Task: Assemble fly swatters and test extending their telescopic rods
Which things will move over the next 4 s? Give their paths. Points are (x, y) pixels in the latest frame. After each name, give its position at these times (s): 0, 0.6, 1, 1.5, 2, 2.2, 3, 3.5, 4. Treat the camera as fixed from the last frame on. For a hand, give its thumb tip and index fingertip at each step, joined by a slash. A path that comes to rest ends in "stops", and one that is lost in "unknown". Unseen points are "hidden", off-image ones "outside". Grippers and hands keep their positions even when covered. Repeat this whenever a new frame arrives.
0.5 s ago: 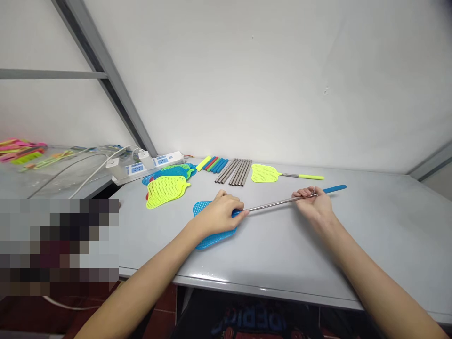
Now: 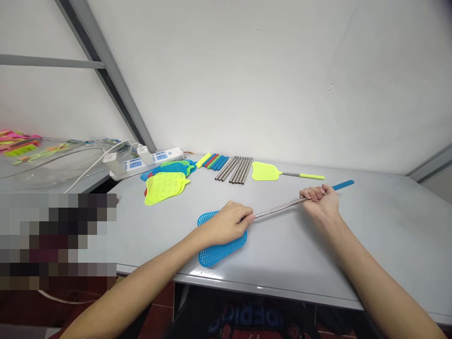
right hand: (320, 185)/(324, 194) (317, 188)/(318, 201) (313, 189)/(316, 202) (307, 191)/(310, 205) (303, 192)/(306, 206) (303, 189)/(307, 203) (295, 187)/(294, 186) (282, 193)/(283, 194) (285, 191)/(286, 194)

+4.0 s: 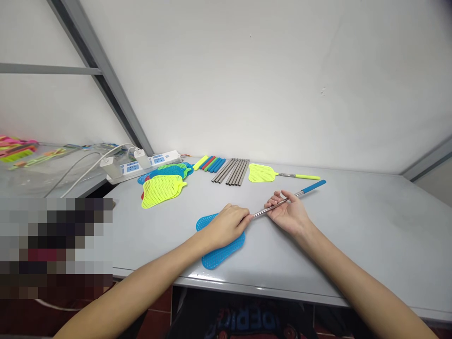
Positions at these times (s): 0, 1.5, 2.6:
blue telescopic fly swatter: (261, 212) (265, 220) (261, 218)
right hand: (281, 193)/(282, 196) (286, 197)/(290, 213) (273, 198)/(277, 212)

